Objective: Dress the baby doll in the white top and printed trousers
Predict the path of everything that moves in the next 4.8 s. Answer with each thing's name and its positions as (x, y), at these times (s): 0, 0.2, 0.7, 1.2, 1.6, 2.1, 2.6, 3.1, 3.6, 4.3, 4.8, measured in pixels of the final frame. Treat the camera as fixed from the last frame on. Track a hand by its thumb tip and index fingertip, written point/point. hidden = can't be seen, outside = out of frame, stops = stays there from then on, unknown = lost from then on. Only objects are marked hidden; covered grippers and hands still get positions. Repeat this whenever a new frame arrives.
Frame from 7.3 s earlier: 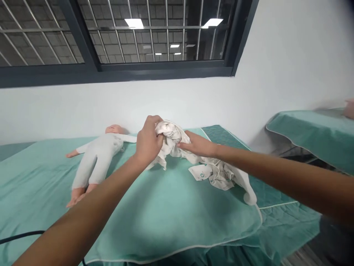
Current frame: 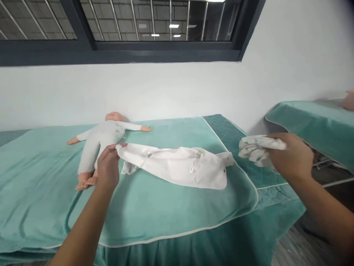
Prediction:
white baby top: (180, 166) (177, 166) (179, 167) (178, 163) (180, 168) (172, 153) (173, 152) (175, 158) (176, 160) (171, 151) (171, 149)
printed baby trousers: (259, 150) (230, 151) (230, 148) (232, 145) (237, 150) stops
left hand: (120, 150)/(121, 148) (119, 152)/(122, 148) (171, 152)/(169, 152) (158, 141)/(158, 142) (168, 138)/(167, 139) (153, 127)/(154, 124) (136, 132)/(135, 131) (142, 141)/(137, 141) (166, 149)/(165, 146) (161, 138)/(154, 132) (161, 137)/(154, 132)
right hand: (267, 145)/(262, 139) (233, 155)/(230, 147) (229, 152)/(228, 147) (230, 151)/(230, 143) (188, 149)/(185, 137) (199, 124)/(188, 122) (223, 134)/(213, 127) (209, 136)/(205, 134) (182, 147)/(187, 141) (179, 137)/(183, 131) (178, 133)/(183, 129)

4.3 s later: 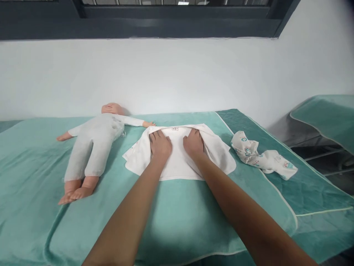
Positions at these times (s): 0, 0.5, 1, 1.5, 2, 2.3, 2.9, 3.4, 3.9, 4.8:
left hand: (167, 137)/(159, 129) (167, 136)/(158, 130) (167, 137)/(159, 133) (168, 142)/(160, 136) (170, 144)/(161, 138) (169, 143)/(164, 138) (168, 142)/(165, 138) (161, 142)/(165, 135) (179, 163)/(178, 167) (117, 169)/(122, 168)
right hand: (188, 136)/(193, 129) (187, 132)/(194, 126) (187, 133)/(191, 131) (182, 150)/(187, 140) (218, 135)/(223, 130) (222, 135)/(221, 132) (208, 137)/(206, 134) (168, 145)/(171, 136) (175, 143)/(180, 134) (173, 168)/(177, 151)

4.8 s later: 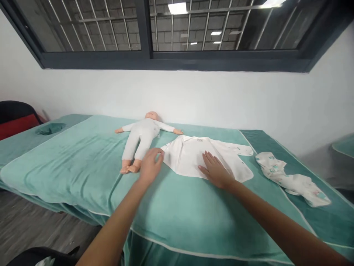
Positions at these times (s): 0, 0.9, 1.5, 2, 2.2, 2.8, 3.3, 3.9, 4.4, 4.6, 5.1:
baby doll: (144, 132) (147, 127) (209, 142) (208, 145) (208, 144) (212, 143) (213, 145) (211, 146) stops
white baby top: (196, 157) (196, 157) (196, 157) (187, 159) (185, 161) (188, 163) (186, 161) stops
left hand: (162, 154)/(164, 155) (142, 127)/(146, 134) (206, 144)/(205, 146) (192, 144)/(193, 150) (189, 147)/(191, 148) (176, 141)/(176, 141) (174, 138)/(172, 138) (178, 137)/(177, 138) (178, 137)/(179, 138) (182, 135)/(183, 136) (183, 136)/(184, 137)

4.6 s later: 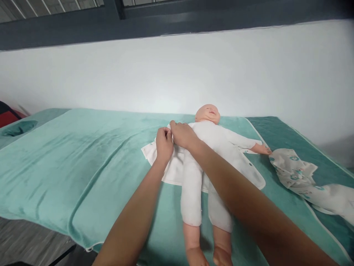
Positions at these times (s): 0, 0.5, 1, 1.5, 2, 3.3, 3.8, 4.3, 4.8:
baby doll: (208, 143) (207, 144) (203, 139) (200, 140) (202, 147) (197, 147) stops
white baby top: (176, 166) (177, 163) (175, 153) (173, 153) (194, 155) (186, 149) (184, 149) (189, 149) (188, 149)
left hand: (169, 132)/(170, 133) (171, 133)/(172, 133) (177, 124)/(178, 125) (185, 115)/(185, 115) (217, 114)/(217, 118) (136, 148)/(142, 137) (149, 149)/(154, 138) (148, 144)/(152, 133) (142, 143)/(148, 136)
right hand: (175, 133)/(172, 131) (229, 131)/(234, 128) (225, 133)/(225, 126) (222, 134)/(219, 125) (219, 136)/(217, 128) (225, 129)/(224, 130) (181, 123)/(181, 122) (198, 120)/(195, 118) (201, 124)/(199, 123)

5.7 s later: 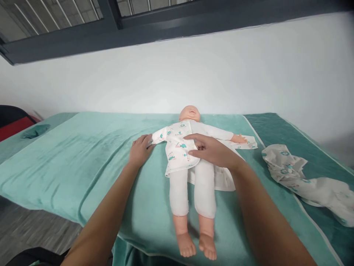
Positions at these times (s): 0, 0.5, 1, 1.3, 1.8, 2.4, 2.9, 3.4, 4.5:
baby doll: (190, 145) (190, 145) (190, 145) (190, 145) (190, 145) (190, 145) (186, 139) (186, 140) (181, 139)
white baby top: (179, 148) (181, 147) (181, 147) (181, 147) (181, 147) (220, 159) (225, 159) (227, 153) (245, 150)
left hand: (153, 144)/(152, 135) (150, 147)/(153, 137) (170, 176)/(171, 171) (168, 176)/(170, 180) (162, 162)/(164, 154) (211, 129)/(208, 124) (222, 133)/(225, 131) (214, 131)/(218, 130) (210, 135)/(211, 127)
right hand: (190, 152)/(183, 141) (202, 138)/(197, 134) (210, 133)/(210, 136) (208, 133)/(206, 134) (206, 142)/(202, 136) (242, 130)/(243, 128) (245, 132)/(245, 130) (240, 131)/(244, 135) (243, 128)/(238, 131)

